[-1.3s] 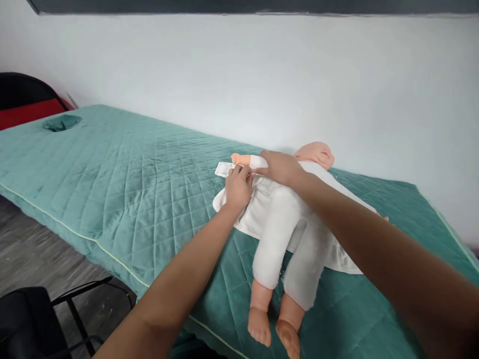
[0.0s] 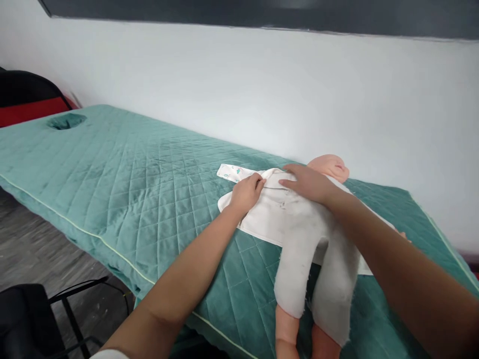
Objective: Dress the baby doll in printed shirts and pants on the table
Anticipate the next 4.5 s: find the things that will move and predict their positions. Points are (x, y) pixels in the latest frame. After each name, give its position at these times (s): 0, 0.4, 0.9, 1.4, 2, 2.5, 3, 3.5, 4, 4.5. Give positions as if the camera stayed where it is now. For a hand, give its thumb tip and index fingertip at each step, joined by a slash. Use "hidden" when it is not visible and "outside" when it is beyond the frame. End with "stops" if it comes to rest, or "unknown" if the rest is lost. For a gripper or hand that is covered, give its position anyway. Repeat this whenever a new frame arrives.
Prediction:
baby doll: (316, 217) (327, 210) (302, 196) (303, 197) (304, 199) (304, 207) (307, 209) (315, 214) (310, 216) (307, 248)
printed baby shirt: (269, 207) (269, 210) (258, 211) (253, 211) (252, 202) (278, 207) (272, 205) (272, 182) (279, 182) (285, 182)
left hand: (263, 180)/(262, 183) (267, 184)/(262, 181) (268, 180)/(268, 180) (267, 178)/(268, 177) (274, 161)/(274, 168) (293, 164)/(297, 168) (291, 167)/(290, 160) (295, 163)/(302, 154) (311, 170)/(324, 173) (343, 208)/(354, 209)
right hand: (281, 180)/(282, 170) (358, 214)/(362, 201) (341, 206)/(353, 192) unknown

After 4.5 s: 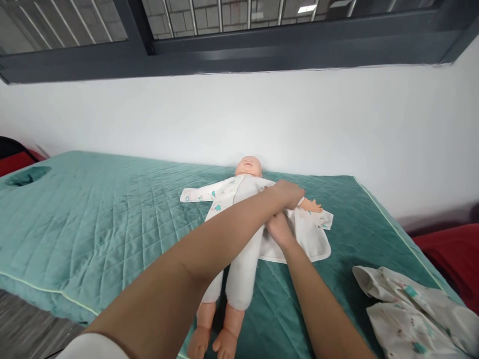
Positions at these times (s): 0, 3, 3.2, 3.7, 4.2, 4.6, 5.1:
baby doll: (245, 249) (236, 236) stops
printed baby shirt: (228, 194) (254, 196) (249, 199) (249, 196) (237, 209) (237, 209) (243, 211)
right hand: (260, 206)/(256, 195) (258, 219)/(253, 201) (252, 220)/(246, 207) (250, 220)/(245, 210) (273, 216)/(274, 214) (269, 255)/(273, 243) (282, 252)/(286, 252)

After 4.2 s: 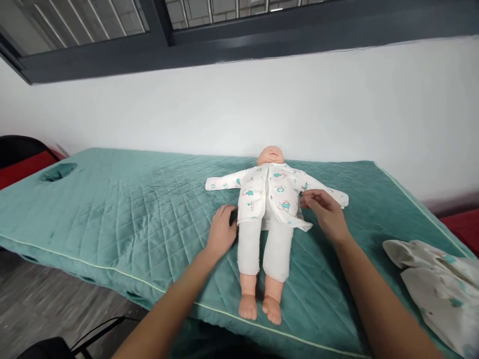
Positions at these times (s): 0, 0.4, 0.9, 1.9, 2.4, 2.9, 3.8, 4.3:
left hand: (235, 214)/(239, 207) (242, 226)/(244, 215) (242, 217)/(245, 214) (244, 227)/(239, 232) (242, 193)/(243, 193) (217, 178)/(226, 175) (204, 179)/(208, 179) (206, 185)/(203, 181)
right hand: (305, 197)/(304, 196) (302, 234)/(303, 224) (317, 229)/(320, 230) (297, 229)/(290, 211) (328, 187)/(319, 185) (349, 190)/(346, 184) (351, 195)/(353, 188) (360, 197)/(370, 190)

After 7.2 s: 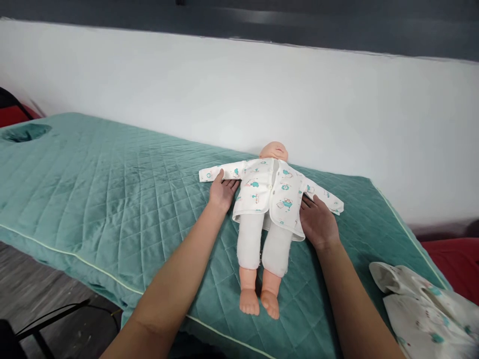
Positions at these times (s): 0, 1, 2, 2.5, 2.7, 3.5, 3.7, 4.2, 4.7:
printed baby shirt: (272, 190) (271, 189) (271, 190) (272, 189) (274, 189) (302, 202) (305, 208) (307, 208) (306, 212)
left hand: (223, 168)/(230, 168) (197, 173)/(196, 168) (200, 177)/(195, 168) (240, 207)/(245, 202) (239, 219)/(242, 208) (224, 183)/(227, 182) (224, 183)/(228, 183) (220, 186)/(222, 189) (208, 217)/(201, 232)
right hand: (312, 193)/(305, 192) (350, 206)/(350, 197) (327, 202)/(342, 191) (272, 222)/(276, 198) (273, 228)/(276, 205) (322, 216)/(321, 218) (333, 221)/(333, 226) (346, 228)/(341, 236) (415, 325)/(447, 317)

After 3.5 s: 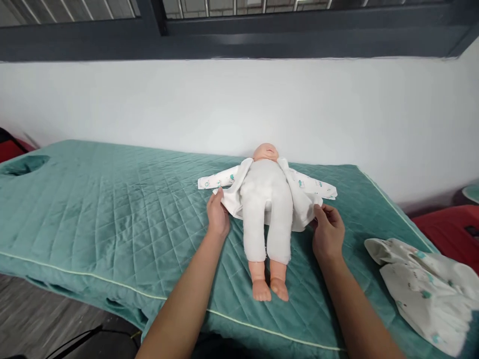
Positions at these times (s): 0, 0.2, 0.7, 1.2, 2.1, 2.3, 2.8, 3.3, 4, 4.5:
printed baby shirt: (296, 194) (300, 199) stops
printed baby pants: (425, 287) (425, 287) (425, 287) (425, 287) (271, 215) (300, 205) (280, 213) (259, 221) (260, 225) (239, 209)
left hand: (224, 187)/(226, 186) (224, 187)/(228, 187) (221, 190)/(223, 193) (214, 220)/(209, 235) (288, 242)/(266, 190) (303, 239)/(326, 176) unknown
right hand: (316, 204)/(316, 207) (326, 207)/(327, 212) (338, 211)/(335, 220) (406, 285)/(430, 273) (314, 339)/(359, 209) (341, 301)/(371, 162) unknown

